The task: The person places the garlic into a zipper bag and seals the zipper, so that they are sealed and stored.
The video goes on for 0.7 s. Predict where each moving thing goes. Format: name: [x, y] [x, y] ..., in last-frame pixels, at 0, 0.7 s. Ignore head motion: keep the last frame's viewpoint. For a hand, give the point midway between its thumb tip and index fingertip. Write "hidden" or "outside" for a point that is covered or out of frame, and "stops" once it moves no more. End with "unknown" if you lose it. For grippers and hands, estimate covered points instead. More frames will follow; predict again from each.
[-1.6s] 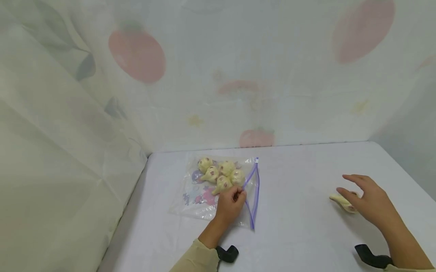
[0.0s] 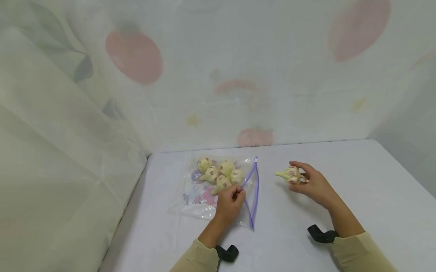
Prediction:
garlic bulb with purple streaks: [292, 175] [270, 168]
right hand: [286, 175] [264, 169]

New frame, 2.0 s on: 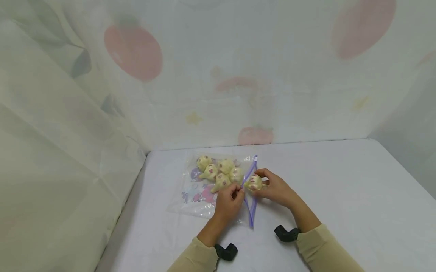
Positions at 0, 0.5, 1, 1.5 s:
garlic bulb with purple streaks: [255, 183] [251, 186] [246, 184] [236, 180]
right hand: [249, 184] [242, 188] [243, 186] [240, 189]

